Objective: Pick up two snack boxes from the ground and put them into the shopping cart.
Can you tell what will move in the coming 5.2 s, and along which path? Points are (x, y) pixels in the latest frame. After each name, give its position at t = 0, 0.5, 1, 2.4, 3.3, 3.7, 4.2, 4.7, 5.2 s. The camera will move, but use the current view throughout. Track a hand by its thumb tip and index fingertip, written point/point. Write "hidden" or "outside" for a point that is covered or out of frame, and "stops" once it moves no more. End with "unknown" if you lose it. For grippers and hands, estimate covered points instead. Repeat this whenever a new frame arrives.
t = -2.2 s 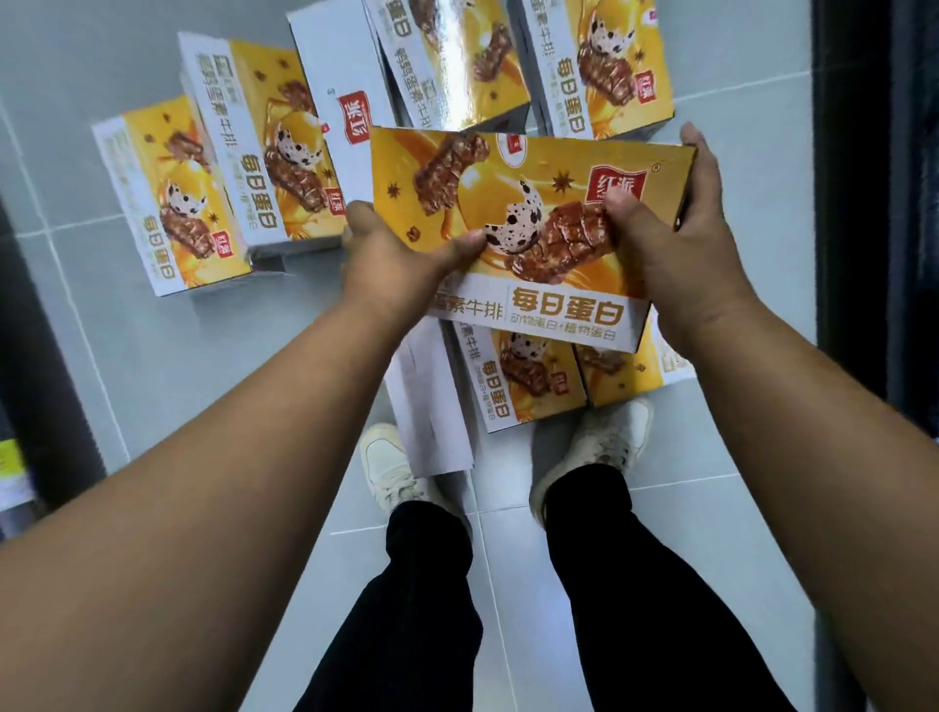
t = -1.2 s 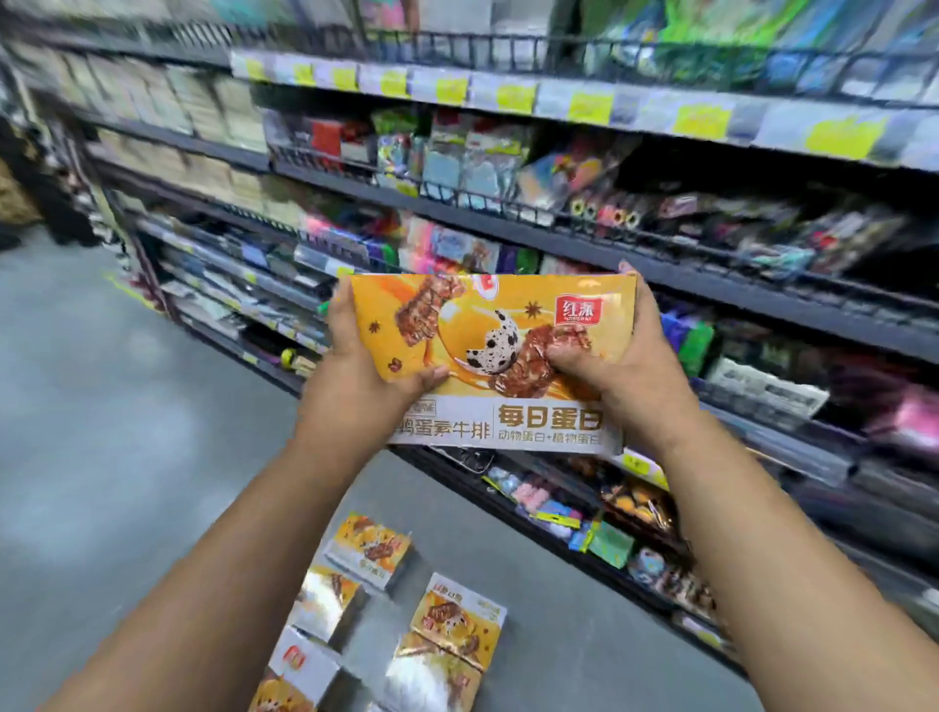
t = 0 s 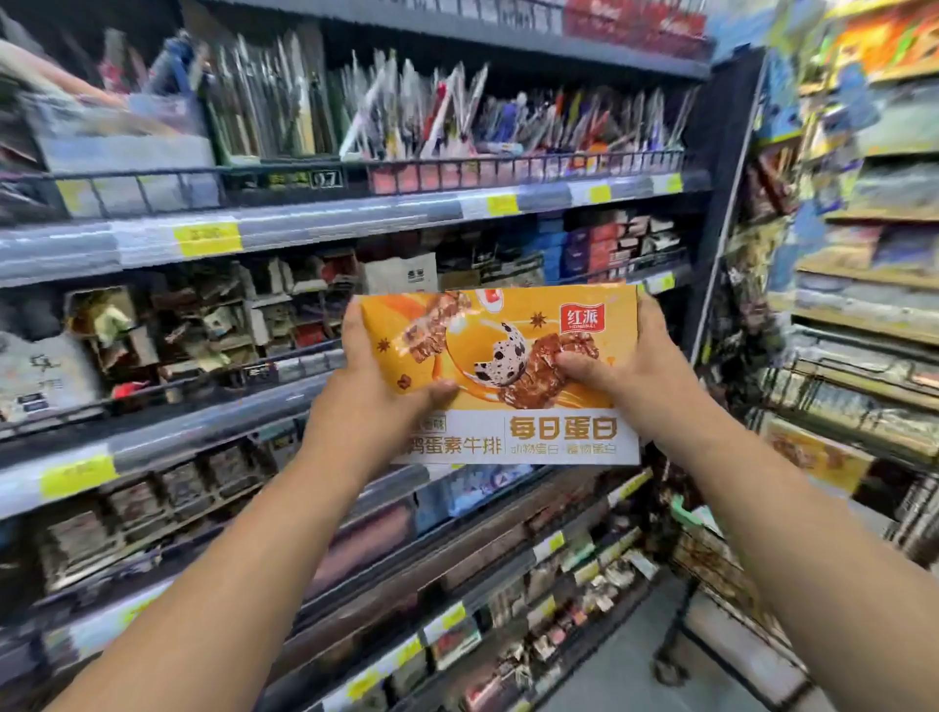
yellow and white snack box: (502, 374) (724, 337) (851, 323) (831, 446) (811, 461) (818, 449) (828, 447) stops
left hand: (454, 379)/(351, 293) (689, 337)/(627, 261) (809, 324)/(746, 266) (806, 446)/(771, 418) (785, 457)/(781, 432) (814, 439)/(807, 422) (876, 333)/(870, 302) outside/(930, 203) (916, 240)/(897, 183)
right hand: (556, 360)/(610, 291) (784, 342)/(866, 298) (903, 327)/outside (859, 462)/(905, 449) (830, 481)/(864, 468) (838, 463)/(867, 446) (883, 352)/(920, 321) outside (935, 246)/outside

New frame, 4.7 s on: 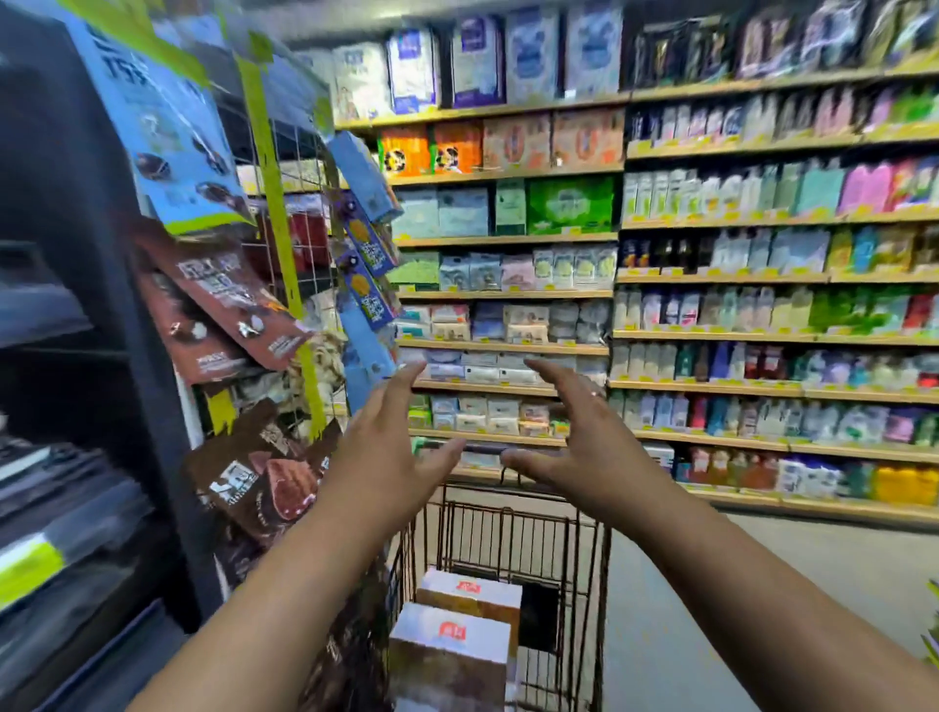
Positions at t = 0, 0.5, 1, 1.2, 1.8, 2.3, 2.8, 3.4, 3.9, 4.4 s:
left hand: (465, 436)/(425, 351) (371, 529)/(278, 371) unknown
right hand: (498, 456)/(522, 349) (416, 534)/(422, 349) unknown

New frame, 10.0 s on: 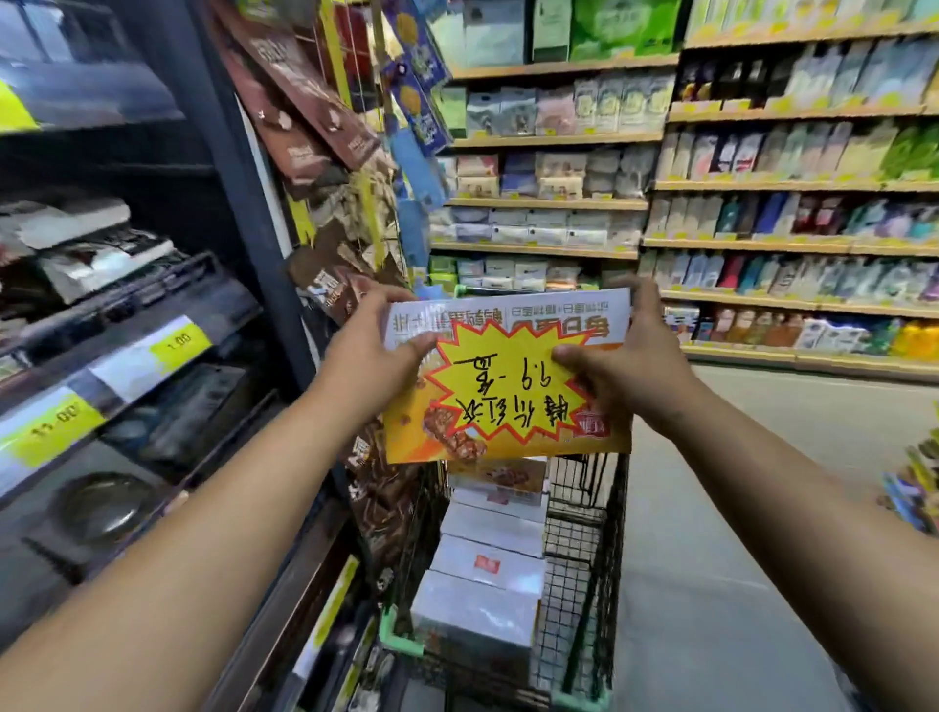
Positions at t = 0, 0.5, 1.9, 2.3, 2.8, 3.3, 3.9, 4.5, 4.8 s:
snack box with starburst price tag: (508, 376) (497, 434) (495, 470) (509, 481) (509, 481) (509, 481) hidden hidden hidden
left hand: (433, 340)/(417, 312) (456, 421)/(453, 400) (471, 481)/(474, 454) (518, 410)/(513, 359) (572, 321)/(539, 237) (581, 413)/(419, 211) unknown
right hand: (554, 362)/(602, 300) (522, 434)/(558, 397) (514, 491)/(530, 469) (524, 406)/(542, 350) (585, 325)/(600, 224) (570, 407)/(547, 173) unknown

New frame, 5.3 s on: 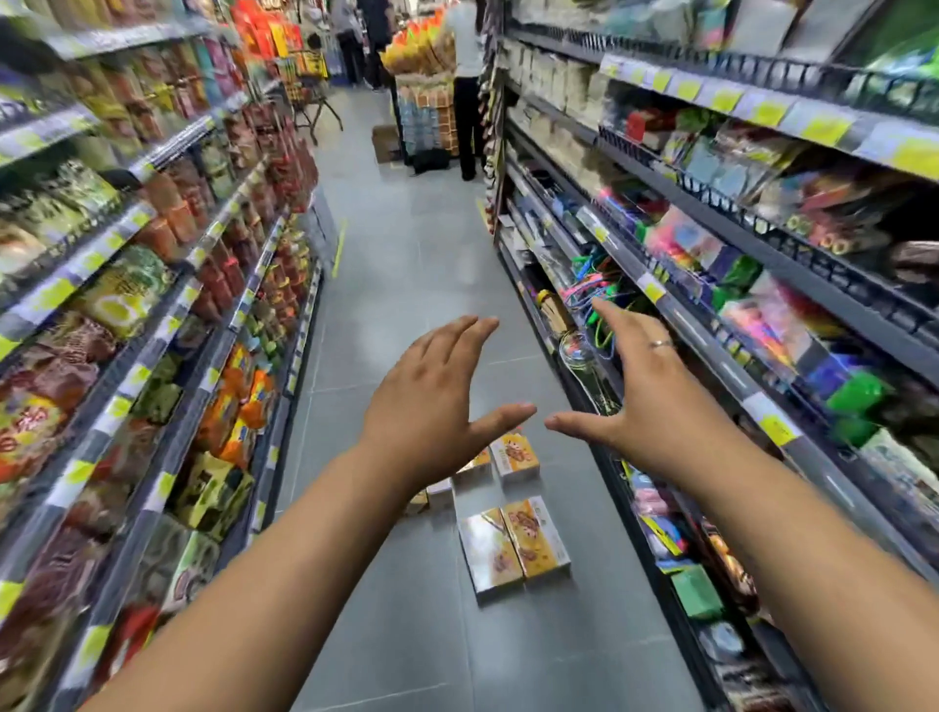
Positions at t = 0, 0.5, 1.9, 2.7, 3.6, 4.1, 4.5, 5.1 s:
yellow and white snack box: (490, 551) (490, 551) (491, 540) (483, 538) (519, 338) (572, 218) (618, 103) (841, 119)
left hand: (534, 398)/(494, 306) (504, 336)/(487, 301) (488, 534)/(482, 507) (474, 527)/(467, 498) (502, 329)/(482, 295) (553, 207)/(524, 162) (599, 93)/(574, 30) (805, 83)/outside
right hand: (547, 418)/(594, 290) (513, 360)/(541, 302) (485, 566)/(517, 548) (488, 549)/(515, 543) (537, 345)/(565, 320) (599, 221)/(641, 175) (658, 111)/(741, 27) (913, 137)/outside

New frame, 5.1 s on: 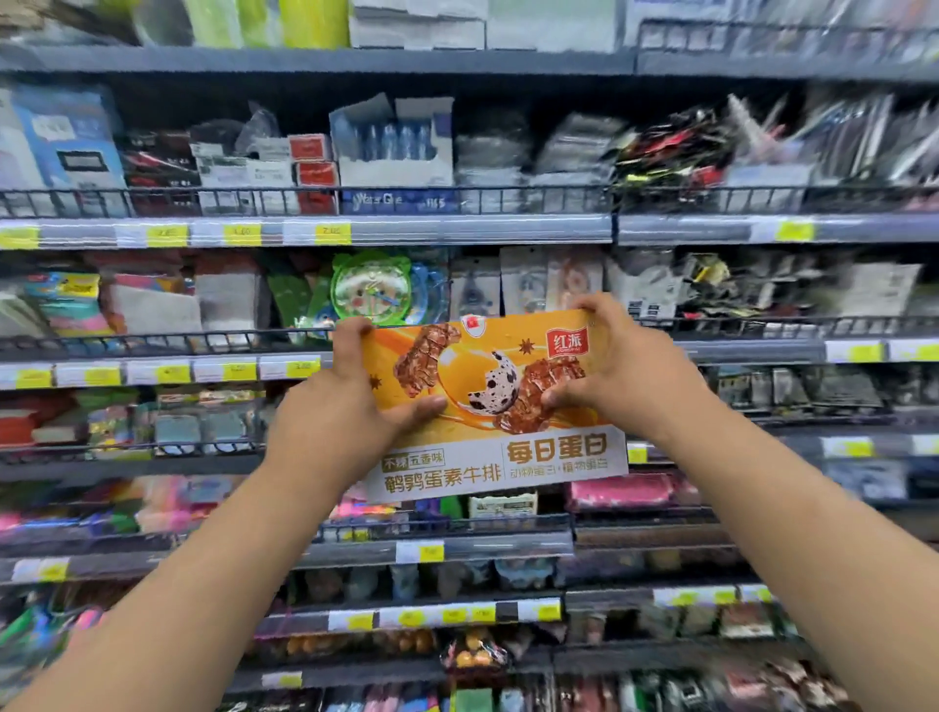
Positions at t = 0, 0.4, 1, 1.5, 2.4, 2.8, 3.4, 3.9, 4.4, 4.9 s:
yellow and white snack box: (491, 404) (912, 409) outside outside outside outside outside outside outside outside
left hand: (457, 394)/(377, 315) (845, 390)/(741, 294) outside outside outside outside outside outside outside outside
right hand: (543, 403)/(578, 304) outside outside outside outside outside outside outside outside outside

